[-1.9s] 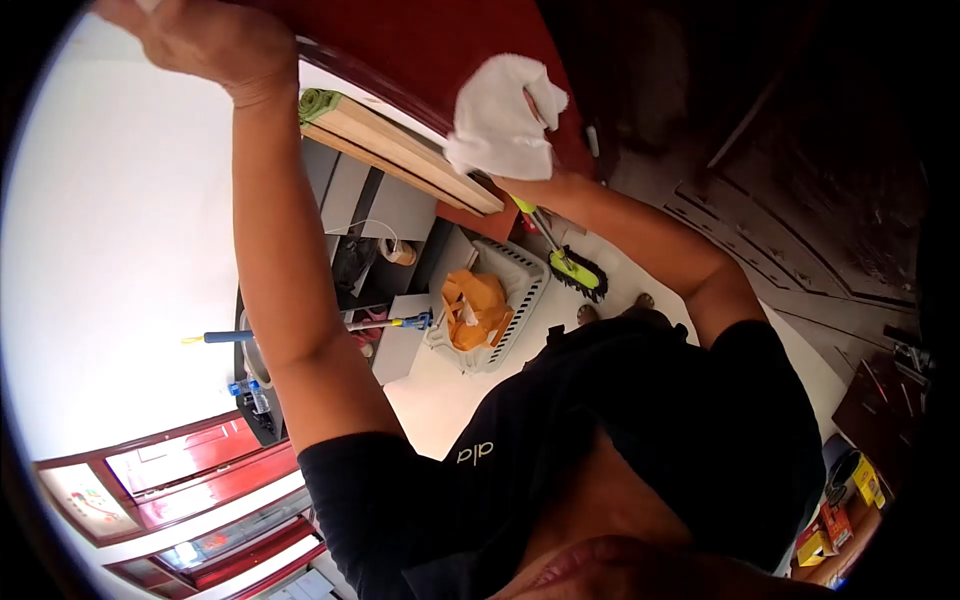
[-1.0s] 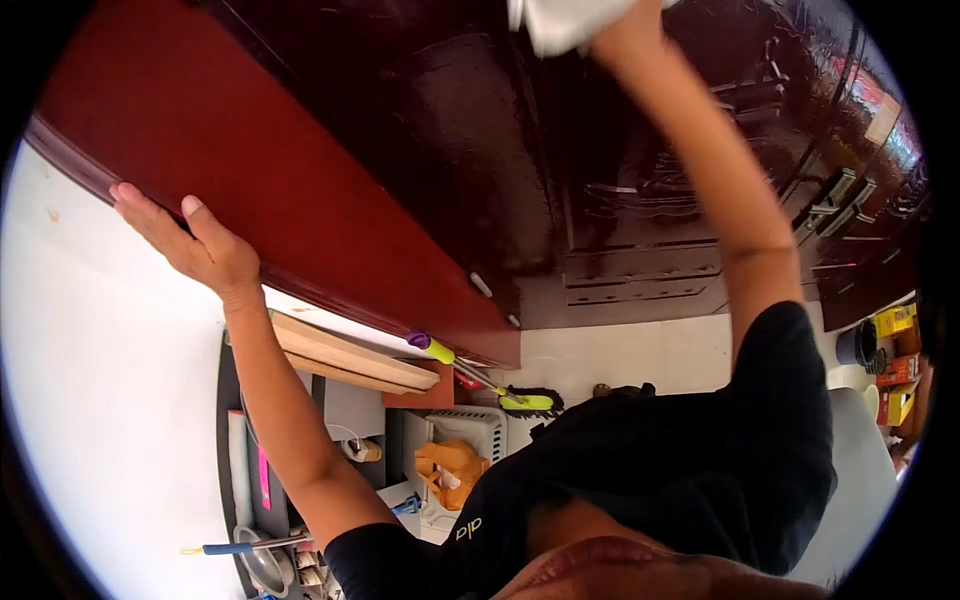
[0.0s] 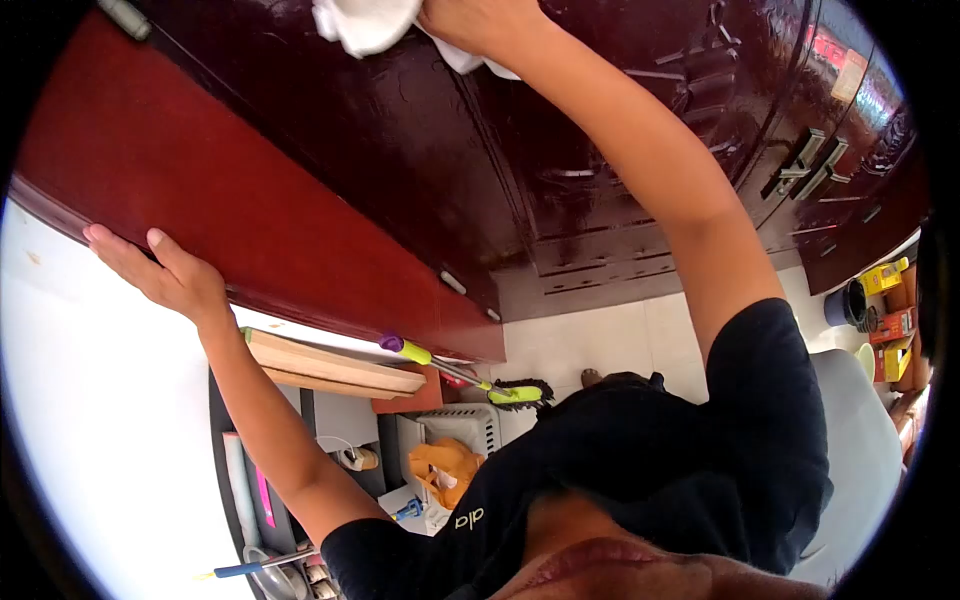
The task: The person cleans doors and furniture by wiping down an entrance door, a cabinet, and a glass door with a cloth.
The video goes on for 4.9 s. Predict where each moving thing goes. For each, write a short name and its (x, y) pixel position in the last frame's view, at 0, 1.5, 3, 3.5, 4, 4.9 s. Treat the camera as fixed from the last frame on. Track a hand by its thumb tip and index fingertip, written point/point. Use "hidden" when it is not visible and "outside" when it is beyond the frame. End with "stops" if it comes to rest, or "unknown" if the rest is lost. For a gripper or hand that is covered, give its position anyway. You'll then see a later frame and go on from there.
white cleaning cloth: (382, 24) (422, 123) (244, 52) outside (192, 60) outside
left hand: (150, 230)/(96, 221) (450, 107)/(389, 78) (233, 33)/(185, 30) unknown
right hand: outside (684, 102)/(675, 58) (687, 78)/(684, 41) stops

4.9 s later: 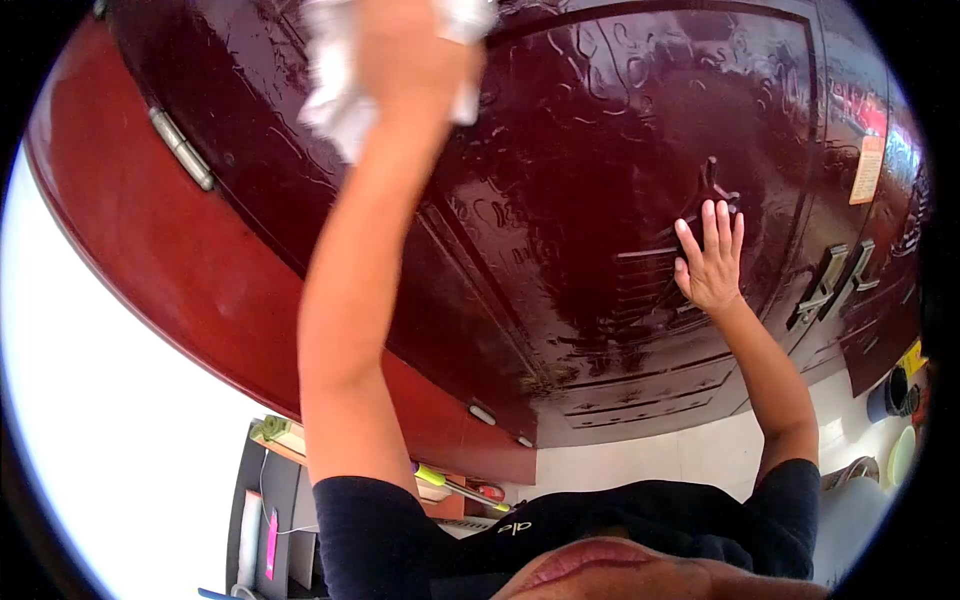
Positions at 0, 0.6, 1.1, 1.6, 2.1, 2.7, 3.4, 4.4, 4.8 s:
white cleaning cloth: (375, 72) (242, 45) hidden outside hidden outside hidden (131, 52) (150, 78)
left hand: outside outside/(185, 9) unknown
right hand: (683, 254)/(677, 217) (831, 236)/(846, 200) (827, 222)/(836, 182) (863, 207)/(876, 176) (852, 207)/(869, 172) (843, 210)/(862, 175) (840, 213)/(857, 178) (852, 204)/(872, 175) (852, 210)/(872, 178)

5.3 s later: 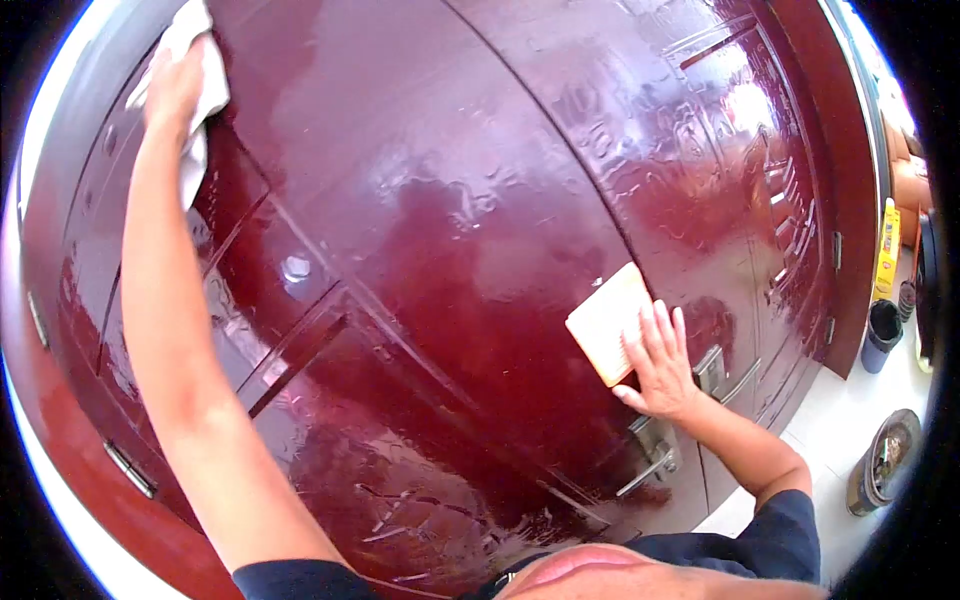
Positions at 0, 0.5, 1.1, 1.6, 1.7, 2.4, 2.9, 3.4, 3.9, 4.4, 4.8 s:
white cleaning cloth: (192, 90) (522, 34) (296, 89) (498, 353) (469, 284) (662, 121) outside (237, 21) outside outside outside
left hand: (197, 35)/(168, 45) outside (319, 13)/outside (481, 369)/(505, 320) (451, 293)/(452, 230) (664, 129)/(685, 100) outside outside/(198, 7) outside outside outside
right hand: (611, 389)/(623, 331) (614, 391)/(618, 337) (613, 392)/(620, 334) (618, 391)/(619, 339) (619, 386)/(619, 338) (735, 234)/(735, 195) (752, 191)/(745, 154) (752, 193)/(742, 163) (753, 194)/(744, 162) (760, 206)/(747, 174) (796, 135)/(787, 106)

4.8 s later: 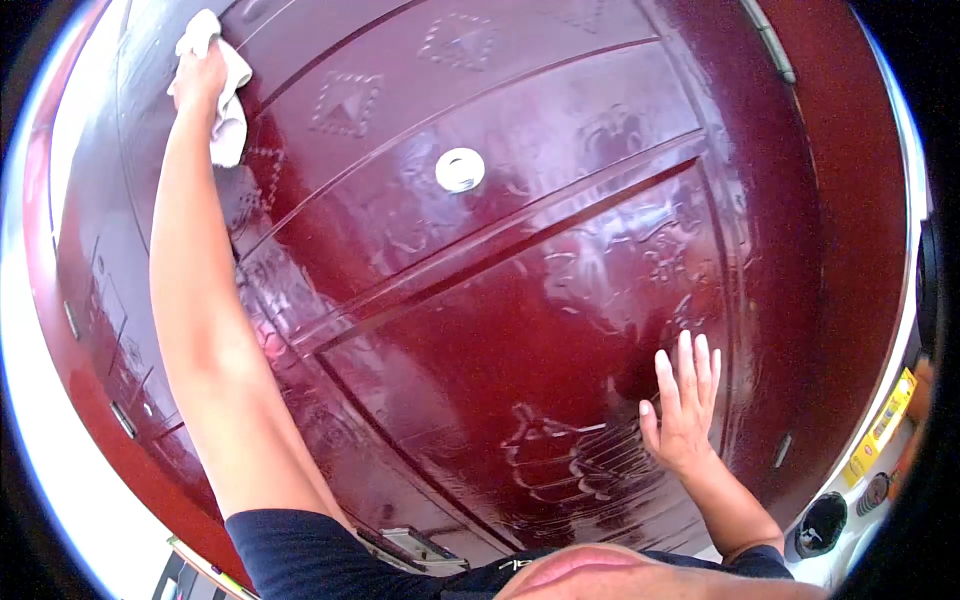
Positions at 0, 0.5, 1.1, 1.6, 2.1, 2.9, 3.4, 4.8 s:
white cleaning cloth: (218, 87) outside (260, 28) outside (634, 16) (778, 228) (779, 229) (708, 68)
left hand: (212, 34)/(199, 50) outside outside/(246, 1) outside outside (735, 143)/(727, 140) (765, 299)/(768, 227) (473, 310)/(432, 262)
right hand: (649, 403)/(661, 353) (698, 357)/(713, 311) (694, 361)/(707, 316) (790, 324)/(805, 279) (817, 311)/(822, 263) (827, 216)/(801, 210) (793, 215)/(766, 186) (695, 102)/(694, 64)

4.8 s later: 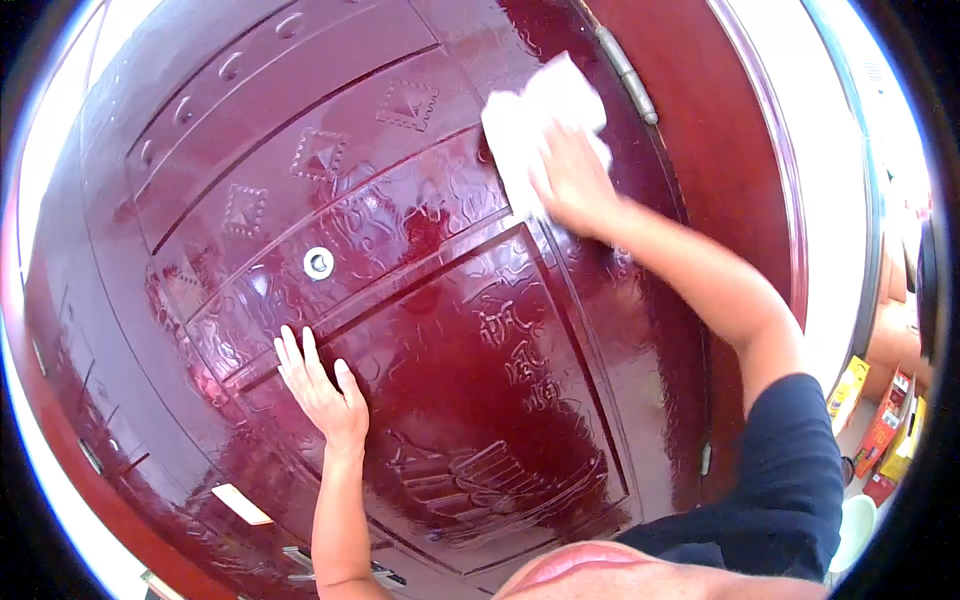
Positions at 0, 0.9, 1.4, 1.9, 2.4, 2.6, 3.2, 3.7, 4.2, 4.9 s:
white cleaning cloth: (543, 132) (187, 184) outside (529, 7) (651, 313) (675, 407) (675, 348) (683, 44) outside (621, 1)
left hand: (336, 362)/(304, 330) (342, 367)/(309, 332) (341, 363)/(308, 334) (346, 363)/(311, 335) (347, 366)/(316, 332) (352, 370)/(322, 339) (660, 343)/(653, 311) (696, 31)/outside outside outside
right hand: (527, 169)/(530, 131) (181, 217)/(162, 194) outside (531, 1)/outside (642, 328)/(666, 288) (673, 414)/(684, 393) (711, 398)/(710, 342) (775, 305)/(800, 243) (771, 309)/(790, 252) (777, 302)/(795, 245)

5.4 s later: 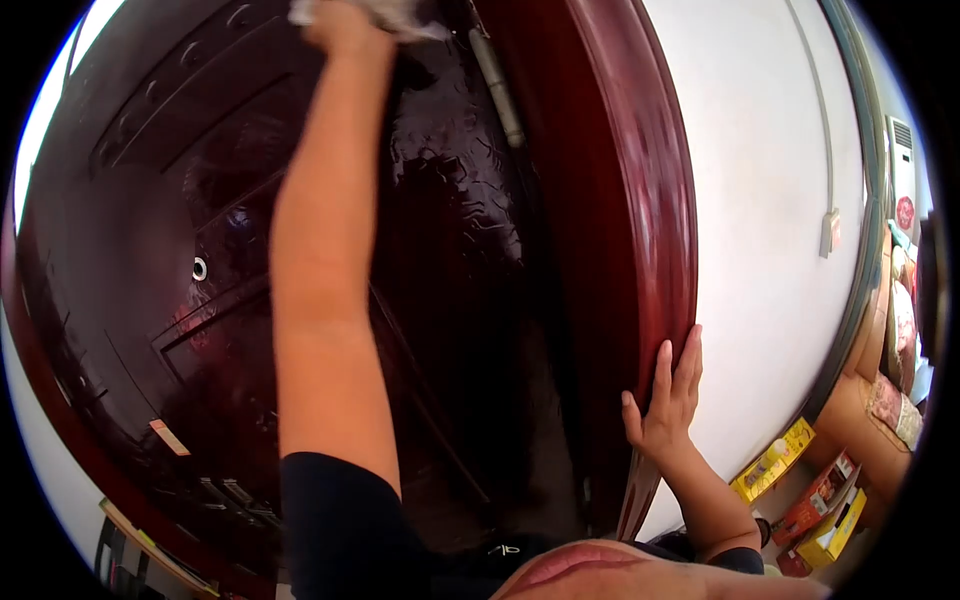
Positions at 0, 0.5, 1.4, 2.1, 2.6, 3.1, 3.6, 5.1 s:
white cleaning cloth: (375, 18) (400, 78) (380, 184) (547, 342) (581, 411) (526, 450) (500, 479) (437, 517)
left hand: outside (444, 50)/(437, 17) (457, 117)/(445, 88) (538, 348)/(535, 335) (579, 420)/(578, 388) (488, 421)/(526, 413) (446, 454)/(456, 462) (421, 514)/(428, 505)
right hand: (630, 392)/(664, 340) (631, 392)/(662, 341) (632, 388)/(661, 338) (633, 385)/(665, 339) (624, 385)/(665, 339) (548, 478)/(559, 436) (551, 430)/(536, 434) (455, 496)/(442, 486)

